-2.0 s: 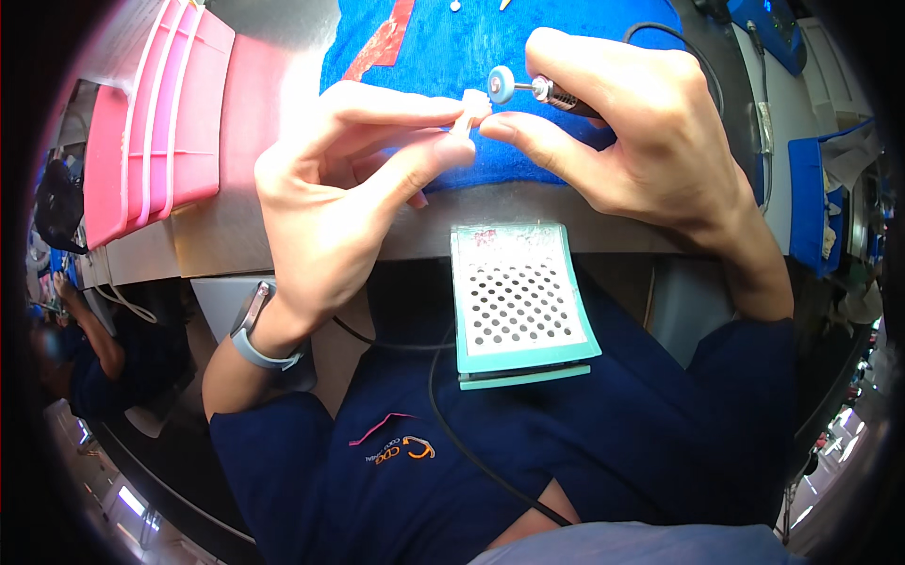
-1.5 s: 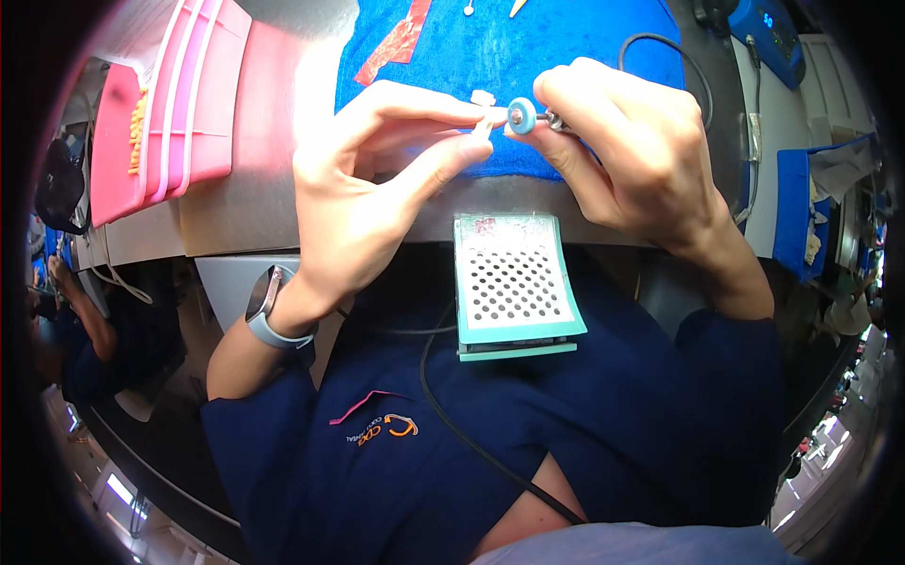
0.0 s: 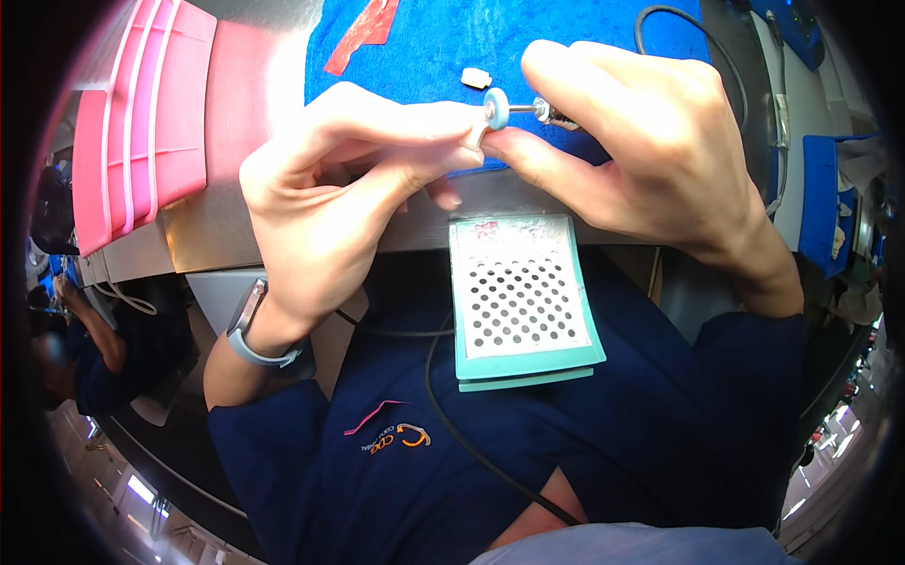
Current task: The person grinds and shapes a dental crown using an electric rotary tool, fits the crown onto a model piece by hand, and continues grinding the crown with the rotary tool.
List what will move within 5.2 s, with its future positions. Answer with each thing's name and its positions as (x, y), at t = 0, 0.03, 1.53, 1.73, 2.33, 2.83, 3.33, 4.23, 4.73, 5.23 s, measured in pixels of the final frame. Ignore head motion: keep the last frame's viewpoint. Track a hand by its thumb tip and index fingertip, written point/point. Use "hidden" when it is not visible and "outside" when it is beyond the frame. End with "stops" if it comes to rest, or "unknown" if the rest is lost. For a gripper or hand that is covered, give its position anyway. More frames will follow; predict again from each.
electric rotary tool with blue grinding wheel: (560, 117) (562, 115) (571, 122) (570, 121) (566, 138) (564, 150) (565, 155) (569, 137) (568, 146) (573, 135)
small white dental crown: (475, 136) (477, 136) (481, 142) (482, 142) (482, 145) (482, 148) (482, 149) (486, 150) stops
left hand: (443, 148)/(433, 130) (442, 148)/(433, 130) (441, 146)/(441, 134) (441, 146)/(441, 134) (440, 149)/(440, 137) (434, 147)/(438, 133) (432, 148)/(440, 143) (429, 161)/(436, 146) (431, 162)/(435, 144) (450, 158)/(448, 132)
right hand: (516, 138)/(533, 81) (518, 137)/(533, 81) (521, 142)/(536, 86) (521, 144)/(537, 89) (526, 149)/(534, 98) (532, 149)/(532, 100) (543, 154)/(541, 112) (542, 147)/(540, 101) (544, 151)/(543, 105) (532, 149)/(544, 97)

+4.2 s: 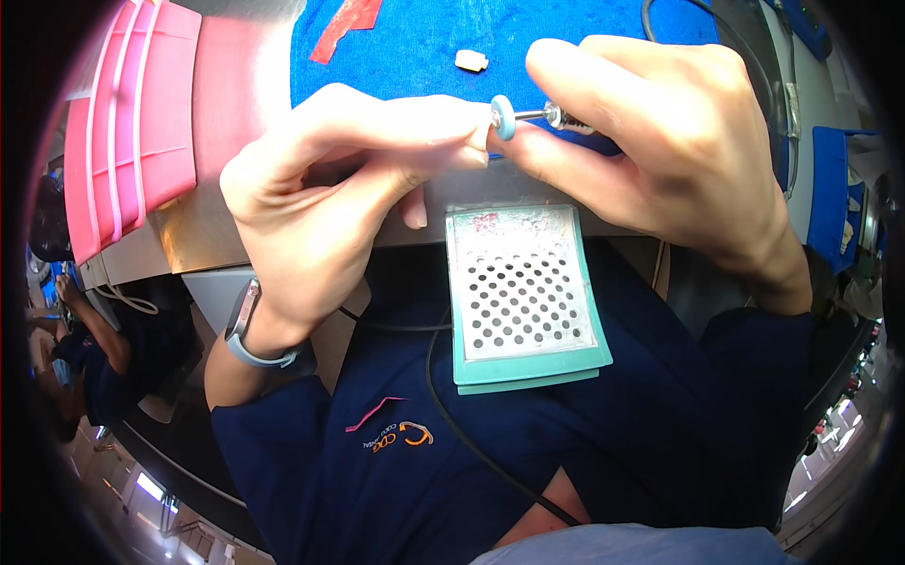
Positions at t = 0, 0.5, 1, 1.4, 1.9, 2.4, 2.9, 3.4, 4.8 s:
electric rotary tool with blue grinding wheel: (571, 121) (571, 131) (575, 119) (574, 132) (570, 143) (574, 139) (573, 139) (578, 123) (582, 125)
left hand: (420, 151)/(426, 134) (422, 153)/(425, 132) (443, 147)/(438, 119) (439, 151)/(435, 124) (441, 155)/(439, 132) (443, 154)/(447, 128) (436, 147)/(439, 120) (432, 149)/(419, 130) (425, 150)/(414, 137)
right hand: (542, 133)/(539, 83) (545, 137)/(542, 87) (531, 135)/(543, 78) (543, 143)/(542, 87) (549, 144)/(548, 96) (554, 146)/(552, 91) (555, 147)/(551, 100) (547, 99)/(553, 42) (558, 136)/(555, 78)

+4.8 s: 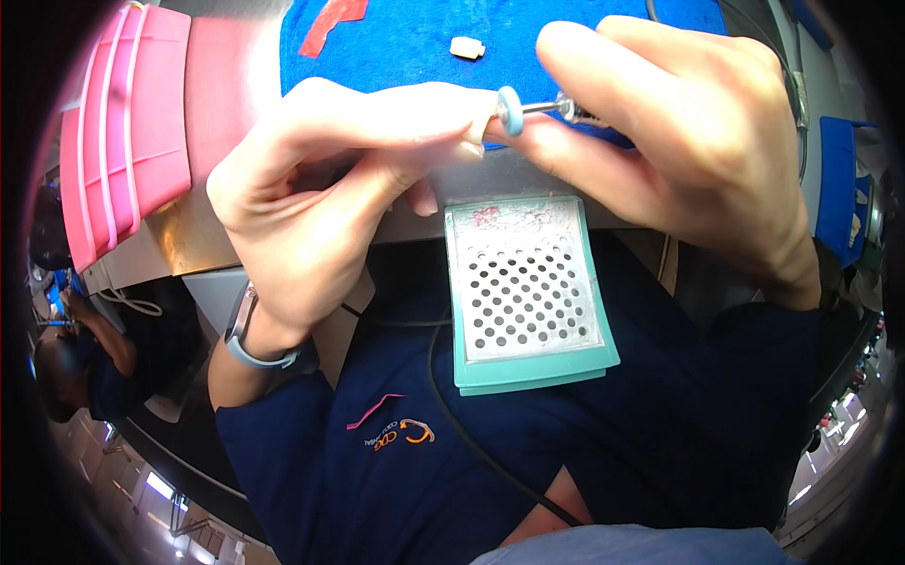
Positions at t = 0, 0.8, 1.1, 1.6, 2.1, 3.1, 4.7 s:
electric rotary tool with blue grinding wheel: (583, 114) (568, 156) (569, 155) outside outside stops
small white dental crown: (477, 130) (481, 134) (482, 134) (361, 26) (404, 53) (454, 112) (470, 111)
small beige tooth model piece: (467, 48) (467, 48) (467, 48) (467, 48) (465, 12) (481, 124) (472, 120)
left hand: (417, 145)/(405, 131) (423, 148)/(421, 129) (424, 147)/(425, 132) (346, 55)/outside (390, 91)/(356, 34) (411, 137)/(428, 87) (424, 150)/(432, 97)
right hand: (558, 126)/(553, 65) (563, 145)/(558, 97) (563, 148)/(562, 107) outside (497, 38)/outside (507, 173)/(466, 81) (528, 163)/(500, 95)

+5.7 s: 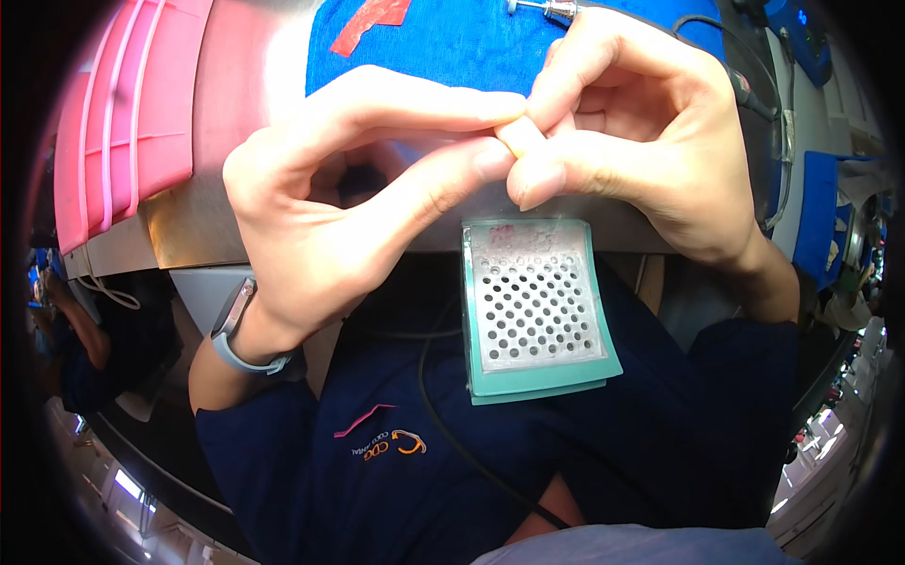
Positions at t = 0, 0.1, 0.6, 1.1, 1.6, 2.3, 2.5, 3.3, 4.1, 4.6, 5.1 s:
electric rotary tool with blue grinding wheel: (585, 7) (585, 7) (585, 7) (653, 5) (610, 107) (601, 137) (603, 129) (605, 151) (599, 159) (591, 167) (614, 132)
small white dental crown: (509, 130) (501, 128) (459, 76) (474, 106) (496, 132) (501, 141) (504, 137) (504, 144) (501, 147) (497, 148) (500, 140)
small beige tooth model piece: (527, 140) (527, 128) (528, 75) (535, 78) stops
left hand: (455, 160)/(473, 113) (453, 159)/(470, 112) (433, 93)/(429, 46) (450, 128)/(440, 75) (464, 152)/(451, 116) (458, 157)/(451, 137) (460, 148)/(453, 127) (463, 155)/(456, 134) (462, 153)/(452, 139) (454, 148)/(454, 129) (472, 157)/(459, 122)
right hand: (556, 186)/(536, 118) (552, 189)/(528, 117) (532, 92)/(522, 64) (605, 35)/outside (551, 143)/(572, 57) (546, 145)/(564, 83) (555, 140)/(567, 85) (567, 148)/(570, 92) (565, 157)/(564, 99) (566, 161)/(555, 105) (549, 151)/(582, 87)

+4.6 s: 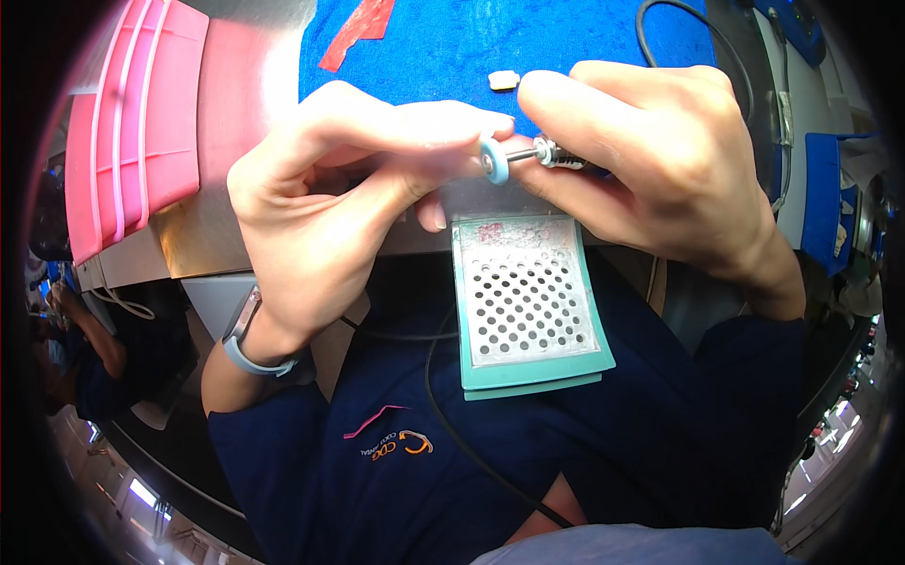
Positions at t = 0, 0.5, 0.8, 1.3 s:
electric rotary tool with blue grinding wheel: (567, 158) (585, 121) (579, 135) (579, 144)
left hand: (434, 150)/(430, 133) (453, 158)/(436, 125) (455, 168)/(438, 135) (452, 166)/(444, 141)
right hand: (550, 156)/(529, 101) (530, 147)/(553, 81) (531, 156)/(545, 89) (551, 154)/(541, 99)

